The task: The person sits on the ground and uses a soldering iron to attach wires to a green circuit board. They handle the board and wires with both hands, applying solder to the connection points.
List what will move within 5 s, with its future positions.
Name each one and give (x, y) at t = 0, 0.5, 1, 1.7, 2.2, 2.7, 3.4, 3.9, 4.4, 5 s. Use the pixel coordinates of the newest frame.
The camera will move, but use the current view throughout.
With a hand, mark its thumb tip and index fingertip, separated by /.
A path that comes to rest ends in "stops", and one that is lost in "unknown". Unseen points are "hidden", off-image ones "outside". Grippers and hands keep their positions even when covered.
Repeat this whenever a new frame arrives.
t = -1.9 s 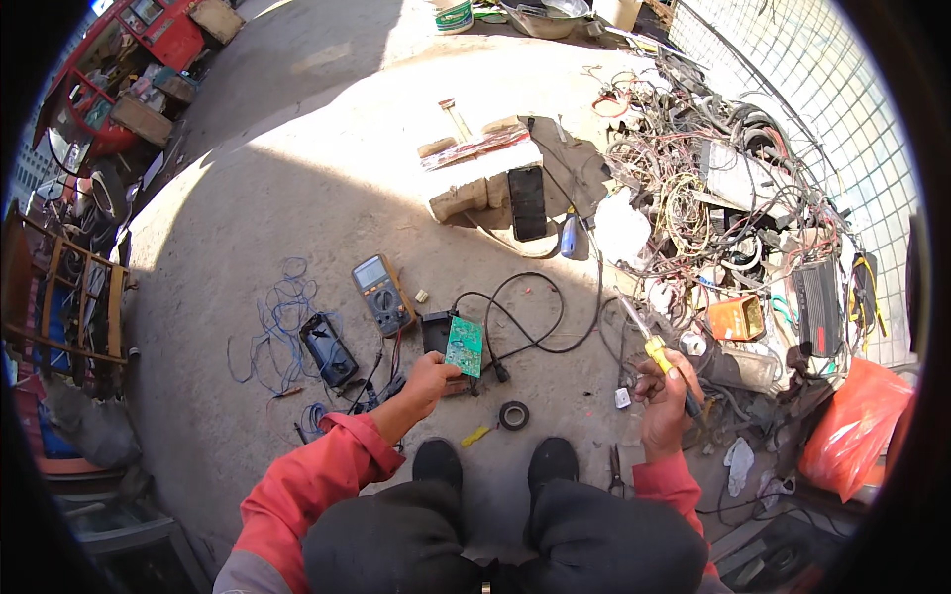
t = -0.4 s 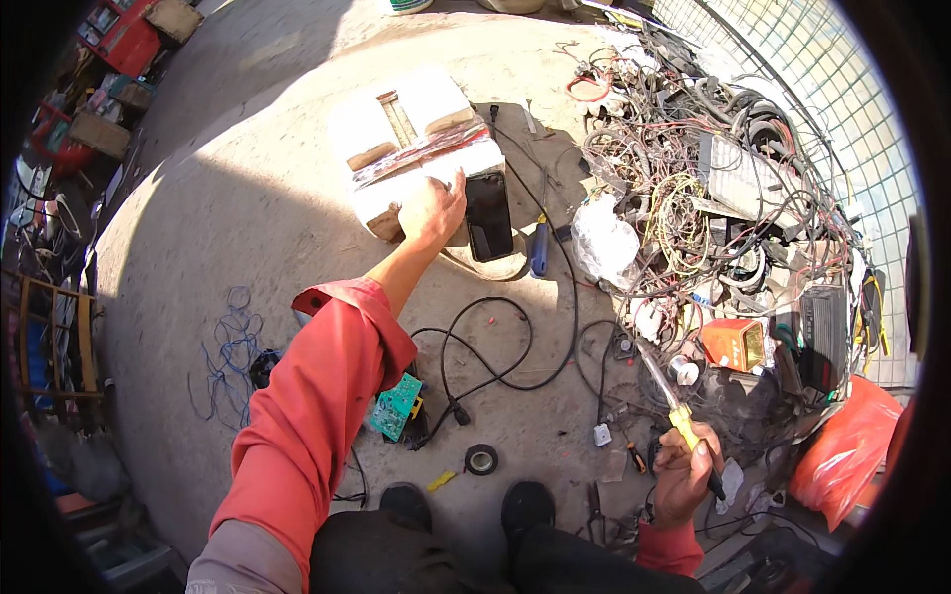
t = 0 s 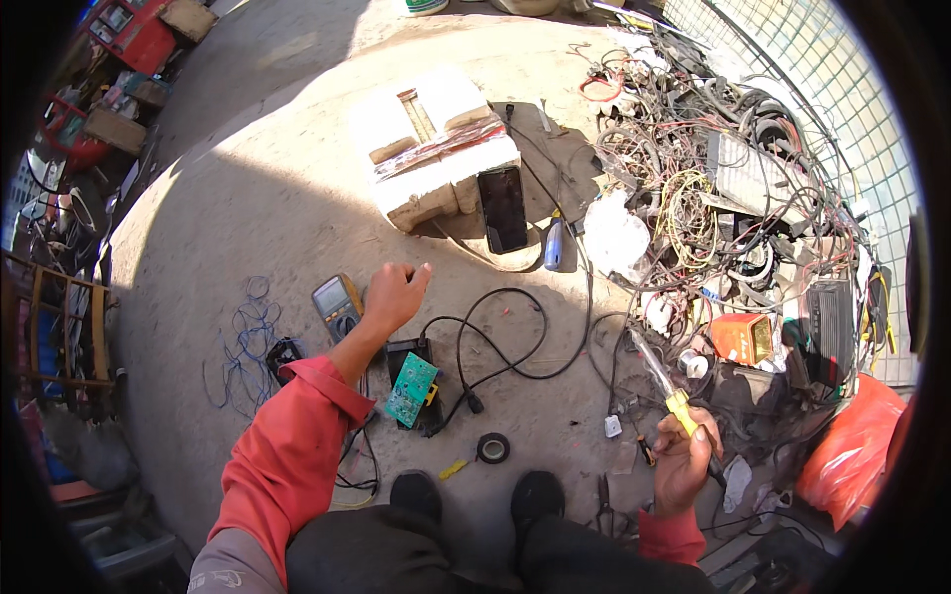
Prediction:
green circuit board: (412, 389) (412, 390) (417, 378) (417, 378) (412, 380) (386, 418) (403, 585) outside outside outside
yellow-handled soldering iron: (678, 402) (673, 410) (666, 409) (665, 409) (677, 412) (717, 432) (782, 489) (776, 503) (772, 514) (773, 518)
short black power cord with plug: (535, 300) (535, 300) (535, 300) (535, 300) (535, 300) (496, 343) (486, 517) outside outside outside
left hand: (427, 265)/(413, 289) (411, 370)/(393, 366) (427, 404)/(394, 380) (427, 403)/(392, 375) (424, 402)/(391, 392) (405, 428)/(362, 428) outside/(351, 562) outside outside outside
right hand: (704, 431)/(694, 410) (701, 438)/(688, 415) (696, 439)/(682, 414) (695, 440)/(680, 415) (708, 445)/(693, 417) (744, 463)/(731, 438) (792, 523)/(789, 495) (787, 532)/(788, 509) (784, 542)/(785, 521) (784, 544)/(785, 524)

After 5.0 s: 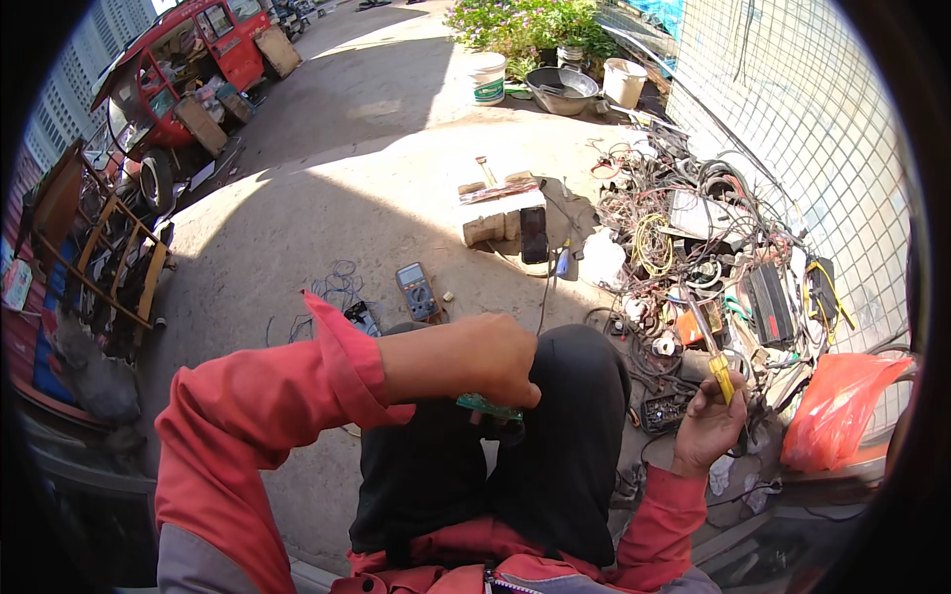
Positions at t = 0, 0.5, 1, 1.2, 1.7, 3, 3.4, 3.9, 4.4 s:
green circuit board: (490, 404) (499, 416) (509, 413) (496, 387) (496, 387) (496, 387) (496, 387) (488, 388) (474, 391)
yellow-handled soldering iron: (718, 367) (721, 367) (722, 369) (723, 370) (722, 364) (715, 368) (716, 368) (715, 372) (698, 377)
short black power cord with plug: (510, 432) (511, 434) (512, 436) (512, 436) (512, 436) (514, 445) (511, 460) (505, 459) (494, 461)
left hand: (526, 396)/(489, 378) (521, 396)/(497, 390) (522, 375)/(488, 378) (470, 349)/(446, 356) (490, 456)/(486, 457) (516, 458)/(517, 466) (513, 446)/(527, 444) (497, 448)/(503, 440) (482, 450)/(484, 442)
right hand: (743, 393)/(733, 373) (745, 399)/(735, 374) (746, 402)/(736, 378) (748, 402)/(737, 380) (749, 395)/(736, 371) (746, 401)/(732, 376) (747, 400)/(733, 374) (741, 388)/(730, 369) (719, 386)/(710, 398)

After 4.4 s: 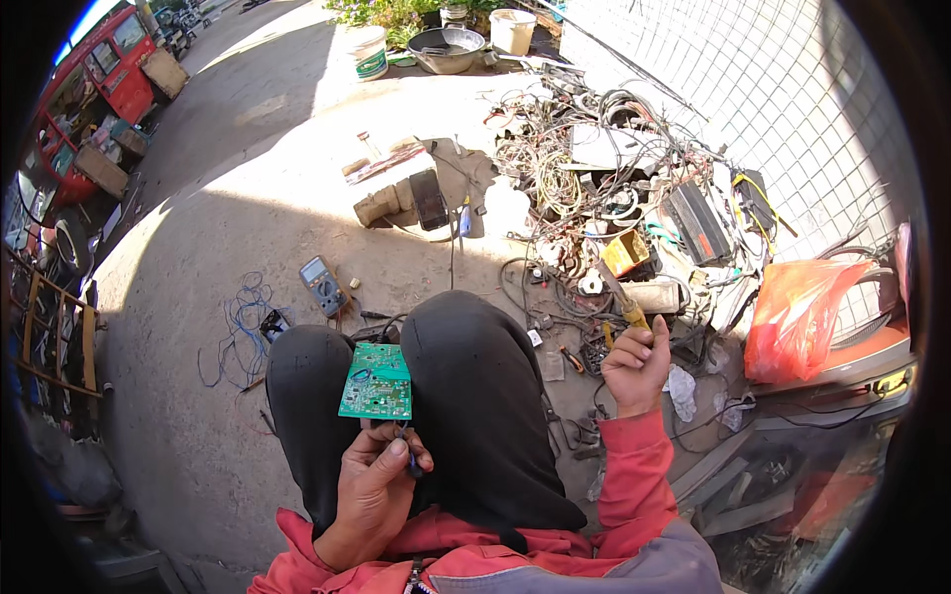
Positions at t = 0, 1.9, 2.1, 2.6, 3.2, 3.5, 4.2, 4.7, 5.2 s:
green circuit board: (377, 383) (352, 389) (353, 388) (353, 389) (358, 387) (361, 387) (370, 385) (378, 382) (386, 380)
yellow-handled soldering iron: (633, 313) (531, 351) (530, 350) (531, 350) (529, 351) (531, 353) (558, 345) (618, 317) (643, 335)
short black power cord with plug: (412, 457) (388, 466) (388, 466) (388, 466) (395, 463) (400, 466) (408, 463) stops
left hand: (400, 445)/(401, 436) (364, 446)/(362, 450) (364, 445)/(363, 449) (365, 446)/(364, 449) (375, 444)/(377, 447) (383, 446)/(384, 443) (397, 441)/(398, 438) (403, 434)/(406, 437) (411, 431)/(415, 437)
right hand: (660, 318)/(651, 334) (534, 346)/(527, 350) (534, 346)/(527, 349) (534, 346)/(528, 348) (535, 345)/(529, 348) (537, 345)/(530, 348) (569, 335)/(564, 341) (642, 310)/(626, 306) (694, 330)/(663, 316)

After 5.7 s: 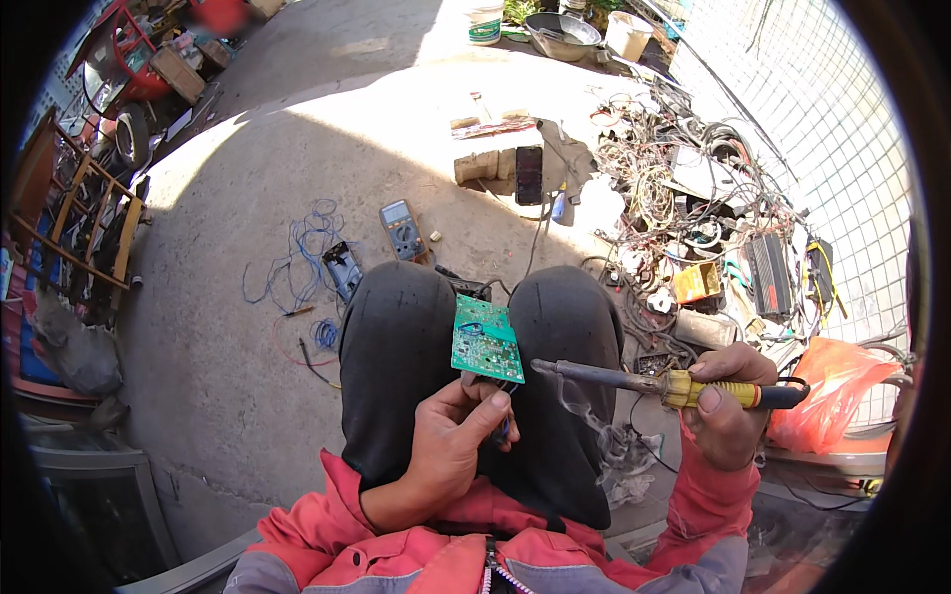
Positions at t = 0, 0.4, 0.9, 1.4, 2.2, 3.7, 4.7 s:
yellow-handled soldering iron: (679, 389) (652, 394) (646, 395) (645, 395) (645, 396) (639, 400) (661, 401)
right hand: (710, 396)/(704, 374) (679, 405)/(675, 387) (672, 408)/(669, 390) (670, 408)/(668, 389) (670, 409)/(667, 390) (664, 416)/(662, 392) (687, 415)/(684, 392)

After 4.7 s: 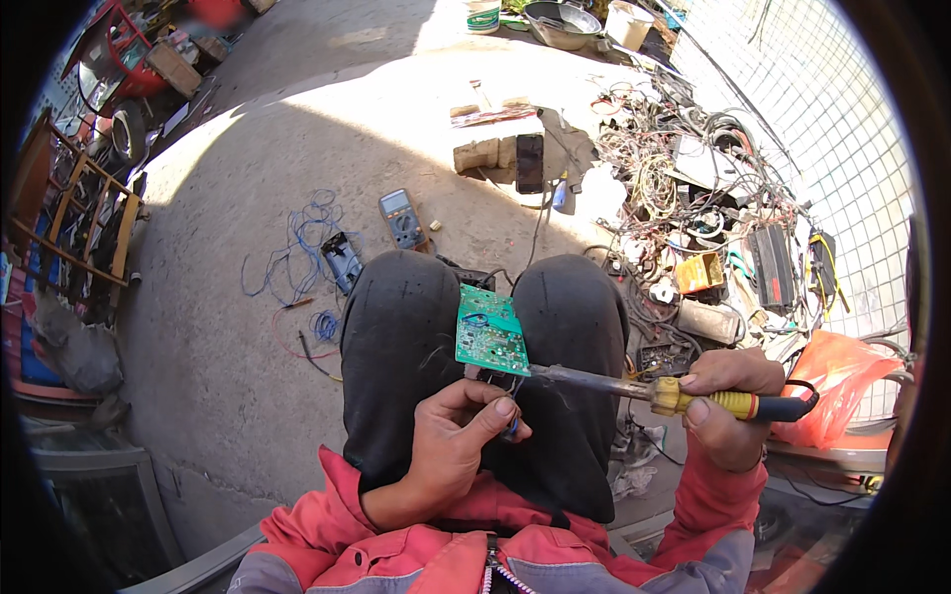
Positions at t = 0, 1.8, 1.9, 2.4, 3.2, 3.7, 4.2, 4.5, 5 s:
yellow-handled soldering iron: (669, 395) (657, 393) (657, 393) (656, 392) (691, 382) (727, 367) (741, 361) (747, 360) (745, 339)
short black power cord with plug: (513, 425) (517, 409) (517, 409) (516, 411) (514, 415) (473, 436) (451, 470) (431, 481) (219, 465)
right hand: (695, 409)/(692, 386) (687, 401)/(683, 381) (685, 402)/(681, 383) (687, 398)/(682, 383) (724, 388)/(730, 360) (765, 378)/(752, 351) (777, 367)/(760, 349) (783, 367)/(765, 343) (780, 342)/(765, 327)

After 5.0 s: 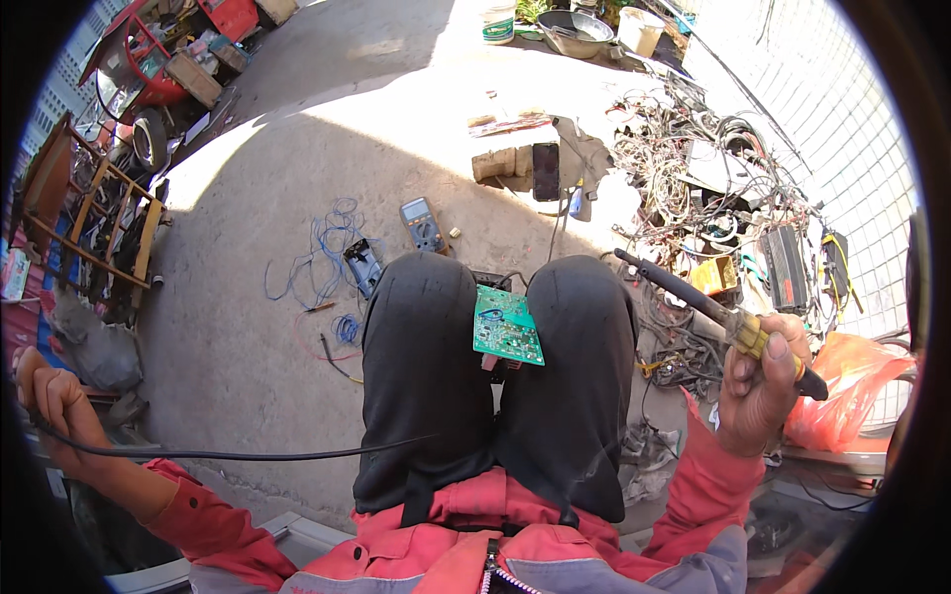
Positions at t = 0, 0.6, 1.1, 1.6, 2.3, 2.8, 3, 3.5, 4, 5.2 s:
yellow-handled soldering iron: (747, 333) (796, 312) (806, 295) (827, 291) (818, 256) (818, 243) (813, 249) (818, 290) (793, 294) (785, 337)
short black power cord with plug: (238, 454) (210, 402) (170, 474) (243, 468) stops
black cable with stripped wire ends: hidden hidden hidden (382, 329) (382, 329) (384, 322) (405, 321) (398, 321) (346, 348) (516, 456)
right hand: (782, 334)/(768, 320) (832, 335)/(808, 301) (834, 307)/(821, 284) (845, 306)/(832, 282) (827, 273)/(819, 247) (833, 260)/(820, 238) (840, 262)/(826, 238) (835, 299)/(822, 277) (818, 303)/(802, 286) (810, 347)/(795, 329)

